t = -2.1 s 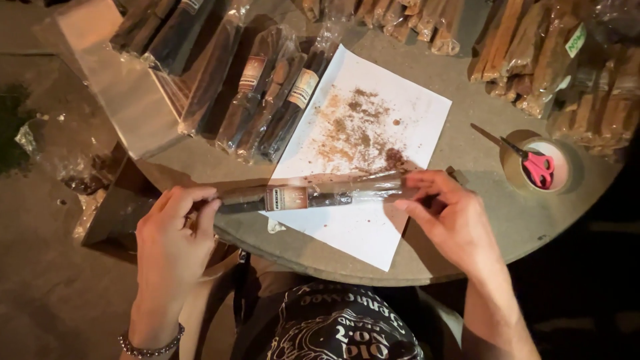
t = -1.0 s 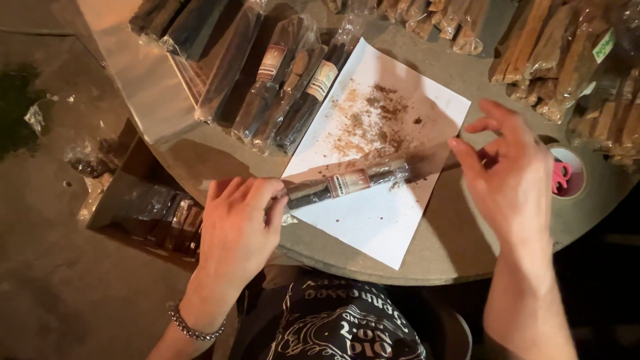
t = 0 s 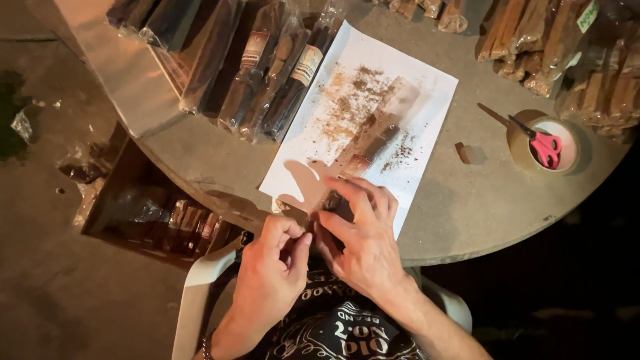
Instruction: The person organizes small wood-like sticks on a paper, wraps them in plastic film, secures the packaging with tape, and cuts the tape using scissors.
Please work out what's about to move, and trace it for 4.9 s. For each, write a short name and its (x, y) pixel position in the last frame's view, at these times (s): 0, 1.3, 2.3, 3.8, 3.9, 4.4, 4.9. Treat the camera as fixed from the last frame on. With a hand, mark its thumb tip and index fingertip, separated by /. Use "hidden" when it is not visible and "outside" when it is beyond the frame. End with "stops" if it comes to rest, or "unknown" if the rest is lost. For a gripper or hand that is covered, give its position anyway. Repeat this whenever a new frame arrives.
clear plastic incense sleeve with label: (350, 175) (353, 178) (356, 174) (354, 197) (355, 200) (362, 217) (360, 231)
long tan incense stick: hidden hidden hidden (385, 131) (385, 138) (380, 152) (374, 164)
long dark brown incense stick: (380, 145) (389, 138) (387, 135) (398, 141) (399, 144) (391, 160) (384, 172)
left hand: (308, 238)/(296, 241) (348, 255)/(316, 222) (322, 246)/(325, 247) (320, 261)/(320, 260) (326, 267)/(313, 269) (340, 284)/(322, 289) (338, 308)/(313, 311)
right hand: (313, 226)/(317, 217) (356, 206)/(355, 173) (317, 218)/(331, 173) (326, 217)/(348, 174) (336, 230)/(365, 175) (356, 254)/(330, 274) (343, 258)/(313, 280)

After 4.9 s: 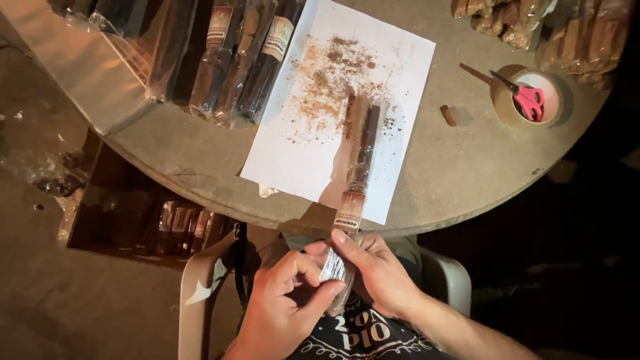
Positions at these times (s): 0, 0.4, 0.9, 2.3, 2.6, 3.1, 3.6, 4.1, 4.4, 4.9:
clear plastic incense sleeve with label: (351, 205) (348, 211) (351, 212) (348, 228) (350, 229) (352, 240) (348, 247) (337, 264) (326, 279) (324, 284)
long tan incense stick: (358, 135) (358, 137) (361, 136) (360, 136) (361, 134) (365, 125) stops
long dark brown incense stick: (369, 142) (370, 142) (372, 141) (372, 140) (374, 138) (380, 134) (381, 130) (410, 137) stops
left hand: (337, 284)/(312, 290) (335, 290)/(309, 296) (338, 296)/(312, 301) (350, 268)/(334, 296) (350, 271)/(332, 297) (353, 279)/(328, 305) (350, 283)/(323, 309) (330, 304)/(294, 328) (316, 317)/(303, 350) (315, 322)/(298, 356)
right hand: (337, 234)/(309, 260) (335, 233)/(306, 256) (344, 231)/(317, 246) (340, 243)/(328, 246) (345, 237)/(331, 249) (350, 225)/(329, 237) (353, 221)/(331, 223) (351, 221)/(331, 221) (352, 218)/(332, 218) (353, 214)/(327, 219)

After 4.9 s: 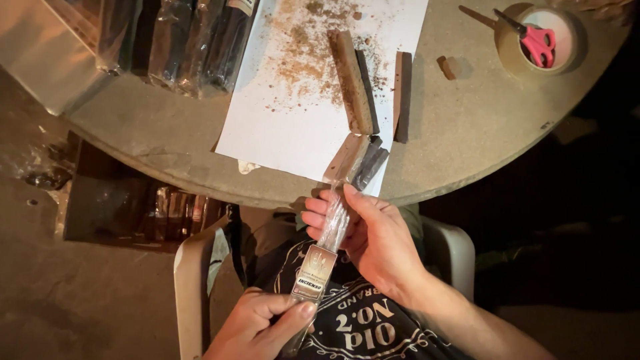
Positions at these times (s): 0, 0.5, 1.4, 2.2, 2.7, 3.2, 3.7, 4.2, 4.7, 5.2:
clear plastic incense sleeve with label: (319, 264) (311, 270) (312, 276) (300, 285) (298, 308) (283, 297) (188, 26) outside stops
long tan incense stick: (353, 82) (353, 82) (353, 82) (353, 82) (353, 82) (353, 82) (353, 82) (353, 82) (323, 61) (325, 50)
short tan incense stick: (353, 160) (352, 164) (367, 160) (359, 159) (336, 154) stops
left hand: (313, 302)/(297, 338) (303, 310)/(275, 341) (303, 312)/(282, 345) (286, 321)/(243, 343) (270, 350)/outside (253, 345)/outside (187, 75)/(174, 48) (380, 93)/(343, 44) (337, 65)/(315, 19) (386, 130)/(369, 101)
right hand: (345, 188)/(319, 196) (343, 190)/(322, 193) (355, 190)/(334, 188) (352, 186)/(338, 192) (360, 181)/(340, 187) (392, 196)/(341, 198) (454, 215)/(442, 179) (422, 142)/(428, 106) (409, 113)/(413, 85) (412, 110)/(404, 68)

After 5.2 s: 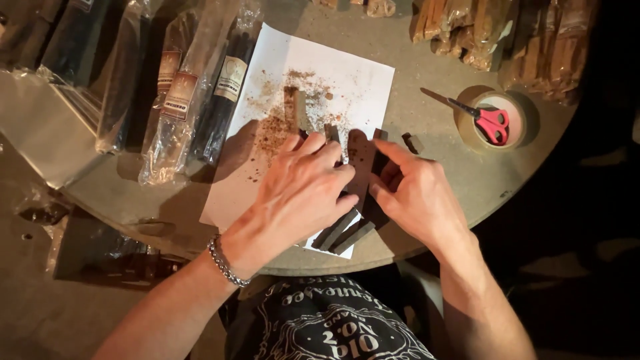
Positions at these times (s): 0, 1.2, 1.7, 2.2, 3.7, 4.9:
long tan incense stick: (301, 128) (291, 129) (291, 129) (291, 129) (310, 121) (315, 118)
long black incense stick: (335, 158) (313, 126) (313, 126) (313, 126) (320, 125) (327, 126)
long dark brown incense stick: (376, 166) (331, 139) (331, 139) (331, 139) (327, 131) (333, 128)
short tan incense stick: (306, 228) (306, 228) (306, 221) (296, 213) (303, 192) (305, 191)
short dark incense stick: (335, 231) (335, 231) (329, 218) (316, 198) (314, 195) (316, 191)
short dark incense stick: (353, 238) (353, 238) (343, 219) (330, 205) (324, 198) (324, 193)
left hand: (356, 199)/(341, 171) (301, 145)/(296, 120) (312, 224)/(307, 200) (312, 236)/(299, 195) (303, 227)/(309, 153) (318, 220)/(304, 145)
right hand: (378, 184)/(371, 145) (361, 225)/(360, 189) (335, 260)/(341, 220) (327, 227)/(322, 199) (324, 226)/(331, 149) (332, 216)/(368, 149)

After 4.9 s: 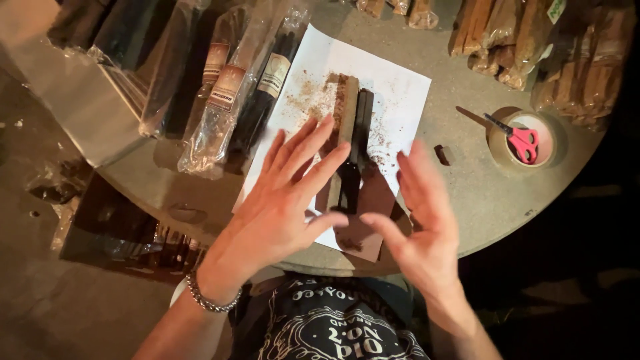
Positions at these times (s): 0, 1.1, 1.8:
left hand: (349, 220)/(347, 144) (246, 182)/(243, 186) (87, 151)/(108, 136)
right hand: (365, 217)/(408, 153) (557, 188)/(529, 134) (422, 209)/(411, 209)

